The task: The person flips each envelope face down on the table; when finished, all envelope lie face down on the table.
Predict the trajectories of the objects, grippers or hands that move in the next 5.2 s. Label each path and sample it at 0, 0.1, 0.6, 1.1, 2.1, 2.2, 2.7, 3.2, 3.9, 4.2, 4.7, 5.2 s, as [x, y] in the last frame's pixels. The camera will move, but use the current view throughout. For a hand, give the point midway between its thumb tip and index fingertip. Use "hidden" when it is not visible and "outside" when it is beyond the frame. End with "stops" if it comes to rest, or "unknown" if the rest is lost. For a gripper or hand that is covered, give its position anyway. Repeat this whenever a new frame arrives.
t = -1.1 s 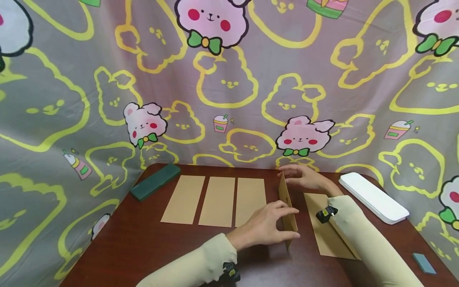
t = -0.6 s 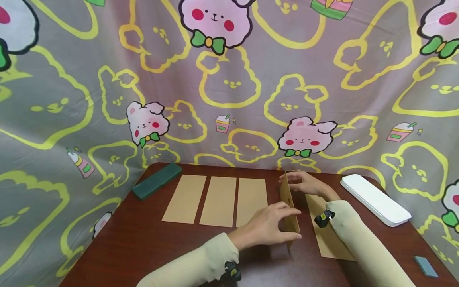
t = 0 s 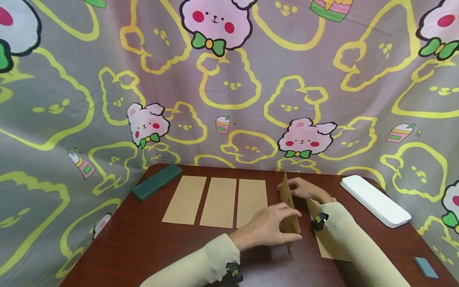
left hand: [301, 228] [301, 230] [293, 227] [290, 226] [285, 229] [284, 229] [281, 226] [274, 229] [285, 228] [305, 241] [325, 258] [319, 253]
right hand: [281, 192] [281, 192] [283, 189] [287, 185] [295, 181] [296, 181] [294, 180] [291, 183] [295, 187] [320, 195] [334, 201] [330, 199]

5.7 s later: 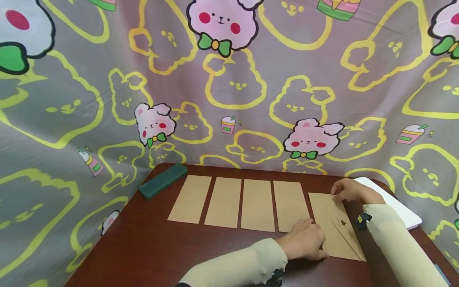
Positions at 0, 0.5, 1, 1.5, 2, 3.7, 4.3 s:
brown paper envelope: [336, 225] [336, 225] [338, 221] [331, 213] [328, 210] [328, 209] [324, 207]
left hand: [323, 256] [323, 256] [329, 245] [333, 237] [331, 230] [348, 232] [342, 229]
right hand: [335, 198] [339, 200] [339, 192] [326, 182] [320, 178] [313, 194] [320, 186]

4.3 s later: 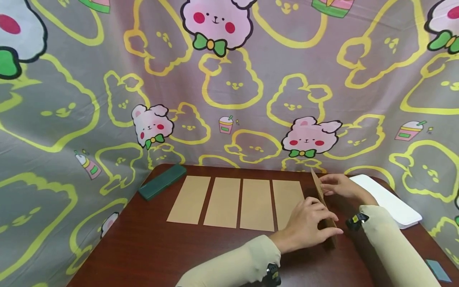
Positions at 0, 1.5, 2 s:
left hand: [340, 228] [324, 236] unknown
right hand: [319, 185] [329, 188] unknown

